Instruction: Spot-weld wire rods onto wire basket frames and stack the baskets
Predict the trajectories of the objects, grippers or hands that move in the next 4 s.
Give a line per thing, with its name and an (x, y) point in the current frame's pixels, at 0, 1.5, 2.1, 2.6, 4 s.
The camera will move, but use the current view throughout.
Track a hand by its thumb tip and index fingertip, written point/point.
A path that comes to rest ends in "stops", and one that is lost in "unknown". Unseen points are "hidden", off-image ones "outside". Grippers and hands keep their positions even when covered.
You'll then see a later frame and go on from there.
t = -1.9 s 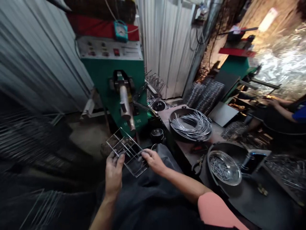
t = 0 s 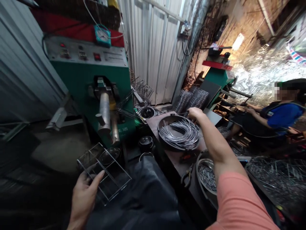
rectangular wire basket frame: (104, 173) (97, 163) (100, 157) stops
pair of U-shaped wire rods: (182, 116) (125, 144) (125, 139) (125, 138) hidden
left hand: (104, 170)/(98, 164) (94, 156)/(93, 151) (98, 154)/(98, 148) (101, 150)/(101, 144) (100, 148)/(100, 142)
right hand: (188, 117)/(187, 115) (130, 143)/(131, 143) (131, 140)/(130, 141) (129, 138)/(128, 139) unknown

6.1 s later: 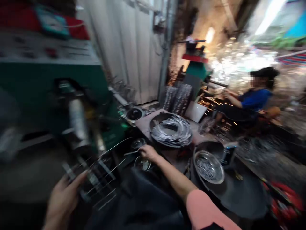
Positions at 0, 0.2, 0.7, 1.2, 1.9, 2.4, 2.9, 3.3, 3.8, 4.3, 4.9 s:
rectangular wire basket frame: hidden (89, 174) (85, 171) (87, 171) (89, 173) (82, 173) outside outside (87, 223) (93, 194) (92, 179)
pair of U-shaped wire rods: (125, 147) (116, 149) (108, 152) (109, 151) (111, 153) (108, 152) (77, 145) (117, 153) (117, 172) (114, 162) (110, 159)
right hand: (141, 152)/(137, 153) (124, 151)/(123, 150) (113, 153)/(113, 153) (112, 149)/(112, 150) (111, 147)/(111, 148) (110, 150)/(112, 151) (147, 163)/(142, 147) (154, 229)/(150, 228) (115, 204)/(120, 207) (117, 160)/(117, 155) (104, 156)/(108, 156)

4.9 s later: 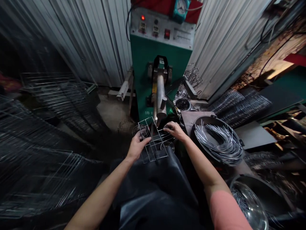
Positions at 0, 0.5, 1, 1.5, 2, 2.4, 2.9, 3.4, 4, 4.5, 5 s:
rectangular wire basket frame: (151, 139) (151, 137) (152, 137) (151, 138) (152, 136) (151, 135) (149, 133) (150, 133) (150, 132) (150, 132) (141, 140)
pair of U-shaped wire rods: (165, 134) (166, 131) (166, 130) (166, 130) (166, 128) (165, 128) (163, 127) (163, 128) (164, 128) (164, 127) (161, 134)
left hand: (151, 137)/(147, 129) (151, 134)/(148, 127) (151, 132)/(149, 126) (152, 132)/(149, 126) (152, 132)/(148, 126) (150, 132)/(146, 130) (149, 131)/(144, 131) (149, 130)/(143, 130) (149, 127)/(144, 127) (149, 127)/(144, 127) (139, 139)/(134, 137)
right hand: (162, 129)/(163, 131) (162, 126)/(163, 128) (162, 125)/(163, 127) (162, 124)/(163, 126) (168, 128)/(170, 128) (168, 128)/(172, 129) (161, 127)/(167, 128) (161, 124)/(167, 126) (161, 123)/(164, 124) (161, 124)/(165, 124) (164, 137)/(164, 130)

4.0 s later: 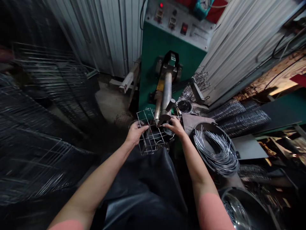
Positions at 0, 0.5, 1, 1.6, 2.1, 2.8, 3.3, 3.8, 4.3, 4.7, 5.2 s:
rectangular wire basket frame: (149, 132) (149, 131) (139, 139) (132, 202) (150, 196) (141, 184) (139, 180) (139, 180) (138, 181) (138, 184) outside
pair of U-shaped wire rods: (164, 129) (164, 129) (161, 135) (145, 132) (157, 151) (154, 143) (156, 146) (154, 145) (154, 144) (154, 144) outside
left hand: (149, 126)/(144, 125) (149, 126)/(143, 125) (137, 138)/(132, 135) (101, 152)/(101, 140) (118, 161)/(112, 155) (126, 168)/(126, 162) (123, 169)/(124, 158) (122, 171)/(124, 159) (121, 170)/(123, 158) (120, 169)/(115, 157) outside/(137, 194)
right hand: (162, 124)/(165, 125) (162, 124)/(166, 125) (163, 140)/(165, 131) (181, 161)/(178, 153) (152, 135)/(158, 141) (148, 173)/(143, 184) (148, 180)/(141, 187) (145, 186)/(135, 184) (149, 185)/(140, 183) (147, 181)/(143, 174) outside

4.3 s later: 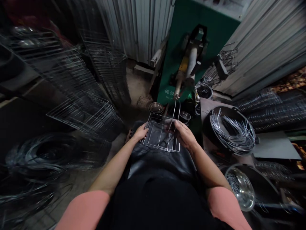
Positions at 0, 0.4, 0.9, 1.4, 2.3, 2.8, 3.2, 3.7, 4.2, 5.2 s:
rectangular wire basket frame: (161, 133) (162, 133) (165, 142) (164, 151) (160, 161) (161, 158) (166, 154) (166, 149) (168, 149) (168, 148)
pair of U-shaped wire rods: (176, 109) (177, 106) (184, 112) (187, 129) (176, 107) (176, 106) (179, 102) (179, 99) stops
left hand: (148, 129)/(148, 122) (147, 126)/(144, 119) (176, 103)/(179, 91) (181, 126)/(182, 121) (172, 106)/(170, 106) (171, 105)/(169, 106) (173, 101)/(174, 103) (173, 98)/(173, 100) stops
right hand: (174, 121)/(167, 124) (175, 114)/(171, 114) (195, 132)/(186, 139) (201, 147)/(189, 151) (183, 111)/(180, 111) (181, 109)/(180, 109) (185, 108)/(181, 105) (185, 104)/(181, 101) (183, 103)/(182, 102) (186, 101)/(186, 107)

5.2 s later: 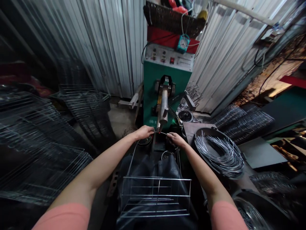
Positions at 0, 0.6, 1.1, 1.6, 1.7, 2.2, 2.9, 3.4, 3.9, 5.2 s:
rectangular wire basket frame: (156, 197) (153, 194) (152, 191) (132, 198) (131, 196) (137, 180) (142, 169) (138, 172) (144, 161) (145, 151)
pair of U-shaped wire rods: (160, 132) (161, 133) (157, 134) (165, 139) (166, 146) (159, 149) (162, 148) (158, 148) (163, 140) (162, 134)
short wire piece: hidden hidden hidden hidden hidden hidden (222, 185) (160, 153) (164, 143) (162, 134)
left hand: (154, 133)/(154, 134) (150, 132)/(151, 132) (124, 198)/(129, 201) (113, 201)/(107, 203) (120, 200)/(112, 195) (136, 182)/(127, 181) (140, 175)/(133, 174) (136, 176)/(129, 176) (141, 162)/(136, 162) unknown
right hand: (166, 134)/(167, 139) (170, 137)/(170, 142) (172, 142)/(169, 142) (179, 157)/(178, 149) (194, 165)/(194, 159) (234, 204)/(236, 206) (221, 187)/(218, 185) (159, 152)/(160, 157) (164, 142)/(163, 147) (163, 133)/(163, 137)

